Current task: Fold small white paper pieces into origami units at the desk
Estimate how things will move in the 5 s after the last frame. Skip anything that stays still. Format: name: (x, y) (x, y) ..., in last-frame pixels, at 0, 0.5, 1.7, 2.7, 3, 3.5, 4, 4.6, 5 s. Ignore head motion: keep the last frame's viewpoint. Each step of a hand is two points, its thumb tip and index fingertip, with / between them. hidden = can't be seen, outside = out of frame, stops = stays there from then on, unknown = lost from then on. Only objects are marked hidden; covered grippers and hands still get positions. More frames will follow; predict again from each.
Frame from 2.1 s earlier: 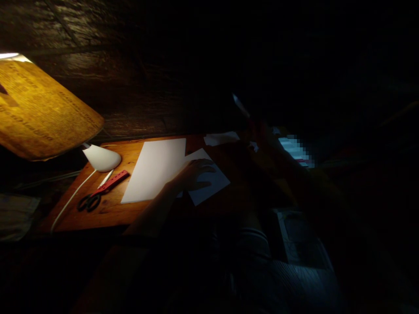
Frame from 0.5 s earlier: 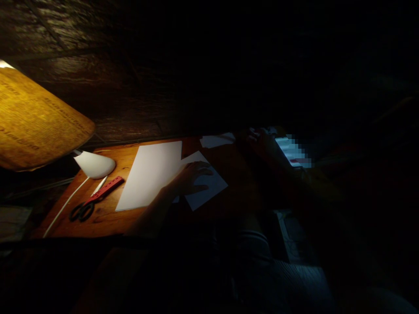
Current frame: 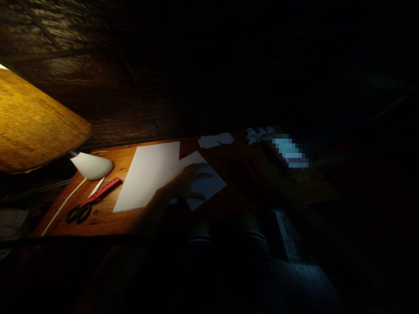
knife: (241, 164) (253, 191) (243, 192) (237, 188) (235, 187) (229, 184) (229, 183) (225, 180) (227, 178)
left hand: (205, 202)/(213, 177) (205, 196)/(214, 177) (208, 191)/(214, 170) (209, 195)/(210, 167) (208, 195)/(209, 166) unknown
right hand: (246, 161)/(244, 163) (273, 202)/(266, 193) (251, 198)/(245, 192) (250, 193)/(243, 188) (250, 194)/(243, 189) (238, 188)/(230, 184) (243, 187)/(236, 182) (236, 180)/(229, 178) (246, 177)/(239, 174)

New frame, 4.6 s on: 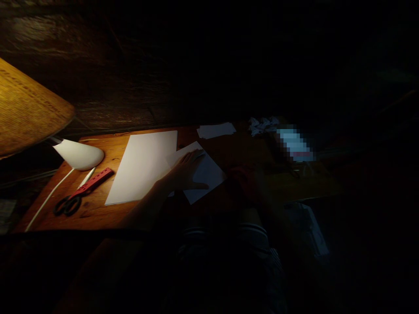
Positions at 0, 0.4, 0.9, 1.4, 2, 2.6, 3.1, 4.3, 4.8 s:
knife: (225, 174) (227, 172) (223, 168) (220, 163) (221, 161) (218, 158) (217, 155) (225, 150) (219, 149)
left hand: (208, 189)/(207, 156) (208, 188)/(205, 154) (207, 187)/(203, 154) (208, 187)/(203, 154) (208, 187)/(198, 153) (207, 185)/(194, 159) (204, 187)/(199, 165) stops
right hand: (236, 174)/(230, 171) (247, 170)/(240, 167) (231, 168)/(225, 167) (228, 163)/(222, 163) (229, 161)/(224, 160) (222, 160)/(217, 160) (222, 160)/(218, 160) (232, 155)/(228, 154) (224, 155)/(220, 155)

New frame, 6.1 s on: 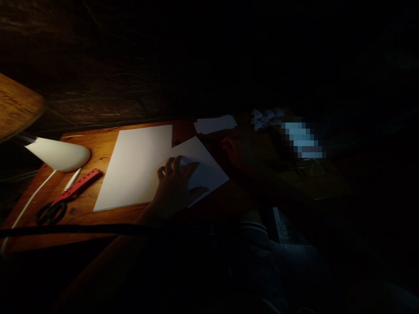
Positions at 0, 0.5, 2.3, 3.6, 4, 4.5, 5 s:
white paper sheet: (197, 171) (197, 171) (196, 168) (201, 169) (205, 173) stops
knife: (217, 137) (215, 135) (219, 124) stops
left hand: (203, 188)/(197, 164) (202, 188)/(197, 163) (193, 148)/(186, 136) (194, 149)/(186, 145) (197, 152)/(192, 143) (197, 149)/(194, 146) (199, 150)/(197, 149)
right hand: (223, 144)/(219, 144) (222, 144)/(218, 144) (229, 124)/(226, 119) (205, 158)/(203, 142) (208, 152)/(205, 144) (210, 148)/(209, 141) (209, 147)/(209, 144)

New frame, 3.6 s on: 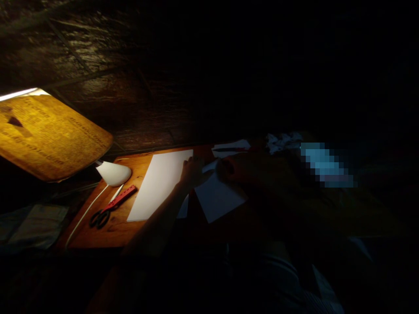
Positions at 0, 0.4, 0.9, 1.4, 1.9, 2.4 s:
white paper sheet: (217, 190) (221, 195) (221, 193) (222, 195) (225, 191) (224, 175)
left hand: (211, 171)/(205, 167) (214, 173)/(210, 165) (214, 171)/(211, 168) (216, 172)/(214, 171) (215, 168)/(215, 169) (199, 153)/(197, 154)
right hand: (221, 180)/(220, 165) (224, 174)/(222, 166) (226, 171)/(225, 164) (225, 170)/(225, 166) (226, 167)/(224, 161) (231, 151)/(235, 149)

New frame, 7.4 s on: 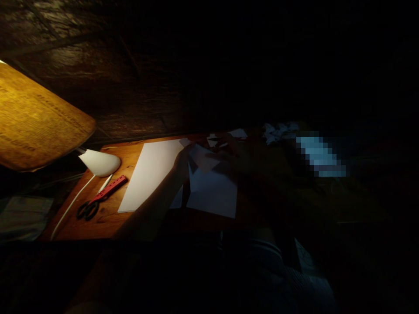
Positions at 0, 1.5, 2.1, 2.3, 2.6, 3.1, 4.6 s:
white paper sheet: (209, 162) (219, 163) (222, 172) (221, 174) (218, 175) stops
left hand: (194, 141)/(200, 144) (203, 147)/(202, 149) (219, 177)/(221, 165) (221, 176)/(219, 164) (219, 177)/(215, 160) (216, 179)/(213, 157) (213, 175)/(214, 158)
right hand: (213, 153)/(211, 138) (225, 145)/(220, 143) (232, 161)/(228, 154) (235, 175)/(227, 164) (232, 185)/(226, 167) (230, 188)/(222, 175) (224, 201)/(218, 182)

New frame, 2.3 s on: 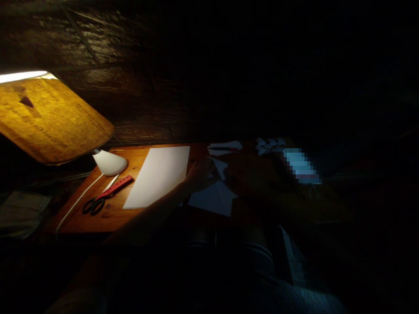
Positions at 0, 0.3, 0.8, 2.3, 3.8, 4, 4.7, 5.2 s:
left hand: (219, 181)/(217, 170) (217, 182)/(214, 166) (214, 183)/(212, 163) (212, 180)/(213, 164) stops
right hand: (231, 180)/(224, 170) (228, 188)/(223, 172) (226, 191)/(219, 180) (221, 202)/(216, 185) stops

